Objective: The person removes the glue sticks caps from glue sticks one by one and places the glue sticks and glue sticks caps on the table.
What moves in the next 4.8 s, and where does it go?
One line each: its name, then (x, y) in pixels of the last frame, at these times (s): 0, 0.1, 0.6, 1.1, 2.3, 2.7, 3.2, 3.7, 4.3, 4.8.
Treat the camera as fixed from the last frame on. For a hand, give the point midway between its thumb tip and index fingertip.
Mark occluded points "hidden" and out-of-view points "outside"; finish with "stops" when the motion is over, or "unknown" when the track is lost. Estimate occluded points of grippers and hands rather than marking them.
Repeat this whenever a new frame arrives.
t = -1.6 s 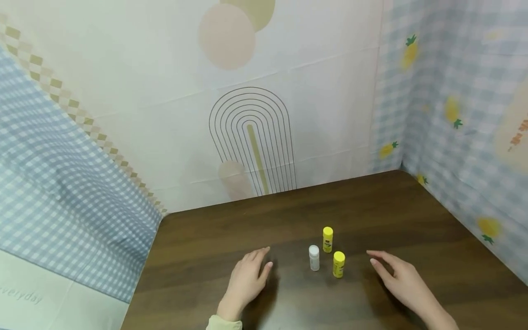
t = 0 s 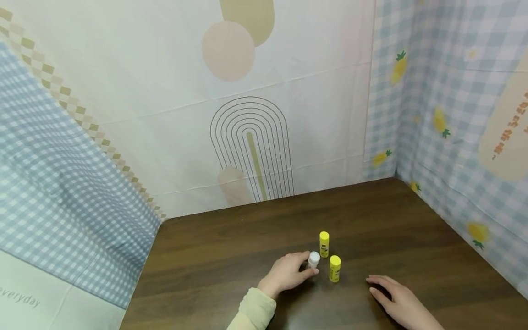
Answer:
white glue stick: (313, 263) (312, 260) (285, 236) (256, 230) (275, 246) (278, 252) (280, 252) (281, 252) (280, 255) (277, 257)
clear plastic cap: (314, 257) (314, 252) (296, 232) (268, 227) (289, 243) (294, 250) stops
left hand: (317, 268) (315, 265) (289, 242) (260, 237) (274, 250) (279, 255) (281, 255) (280, 257) (280, 262) (277, 263)

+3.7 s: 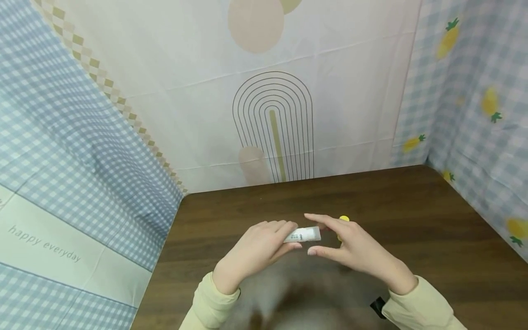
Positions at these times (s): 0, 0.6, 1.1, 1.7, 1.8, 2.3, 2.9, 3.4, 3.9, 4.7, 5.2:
white glue stick: (299, 235) (298, 238) (296, 239) (297, 239) (297, 240) (295, 239) (296, 239) (294, 241) stops
clear plastic cap: (316, 234) (317, 236) (314, 237) (316, 238) (316, 238) (316, 237) (319, 237) (339, 232) (369, 254) (378, 270) (380, 273)
left hand: (298, 240) (298, 244) (295, 245) stops
right hand: (310, 235) (313, 238) (311, 239) (312, 241) (312, 240) (312, 239) (318, 236) (335, 233) (362, 255) (371, 273) (374, 277)

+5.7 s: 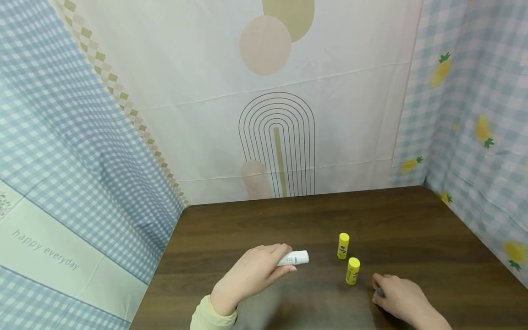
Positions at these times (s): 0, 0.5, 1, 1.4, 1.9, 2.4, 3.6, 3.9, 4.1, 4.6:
white glue stick: (293, 258) (287, 246) (267, 244) (249, 257) (238, 275) (238, 285) stops
left hand: (294, 263) (289, 250) (272, 247) (255, 258) (245, 274) (245, 284) stops

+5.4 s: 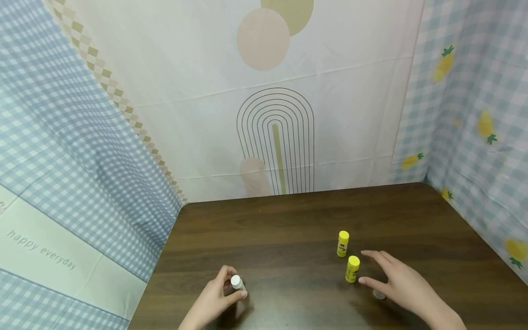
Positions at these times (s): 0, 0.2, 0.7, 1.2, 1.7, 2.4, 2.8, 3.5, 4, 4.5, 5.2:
yellow glue stick: (352, 270) (352, 270) (352, 273) (352, 271) (349, 247) (313, 253) (304, 254) (303, 258) (301, 247) (304, 239) (303, 238)
yellow cap: (354, 261) (354, 261) (355, 265) (363, 266) (369, 249) (333, 252) (325, 254) (322, 258) (319, 248) (321, 239) (321, 236)
left hand: (244, 283) (242, 283) (238, 284) (235, 279) (234, 266) (285, 252) (300, 254) (301, 260) (299, 248) (300, 240) (301, 239)
right hand: (361, 266) (354, 262) (349, 267) (356, 268) (363, 250) (330, 253) (323, 254) (320, 254) (317, 243) (319, 234) (321, 232)

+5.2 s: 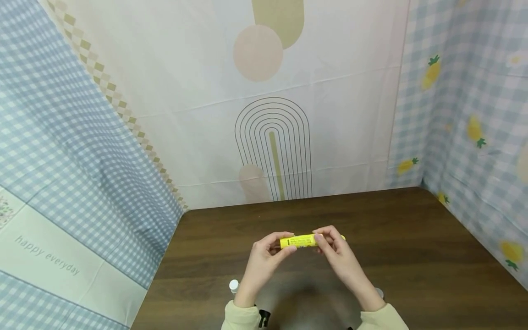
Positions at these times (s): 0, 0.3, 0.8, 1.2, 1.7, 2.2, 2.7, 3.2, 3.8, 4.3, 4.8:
yellow cap: (317, 239) (318, 241) (314, 242) (308, 247) (310, 247) (308, 249) (308, 248) (307, 248) (307, 245) stops
right hand: (316, 235) (316, 237) (312, 242) (309, 243) (309, 246) (307, 253) (301, 251) (305, 250) (303, 248) (303, 247) (309, 248)

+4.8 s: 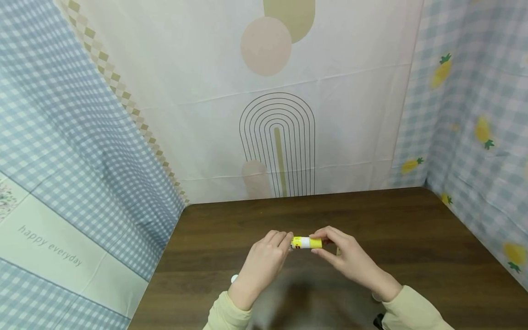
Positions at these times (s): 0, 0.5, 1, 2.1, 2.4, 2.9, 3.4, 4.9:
yellow glue stick: (295, 242) (292, 239) (281, 239) (276, 235) (267, 234) (231, 221) (234, 239) (240, 253)
yellow cap: (316, 243) (324, 233) (356, 227) (371, 263) stops
left hand: (293, 241) (291, 239) (282, 240) (277, 238) (269, 236) (238, 223) (238, 240) (244, 253)
right hand: (314, 245) (323, 235) (352, 229) (369, 263) stops

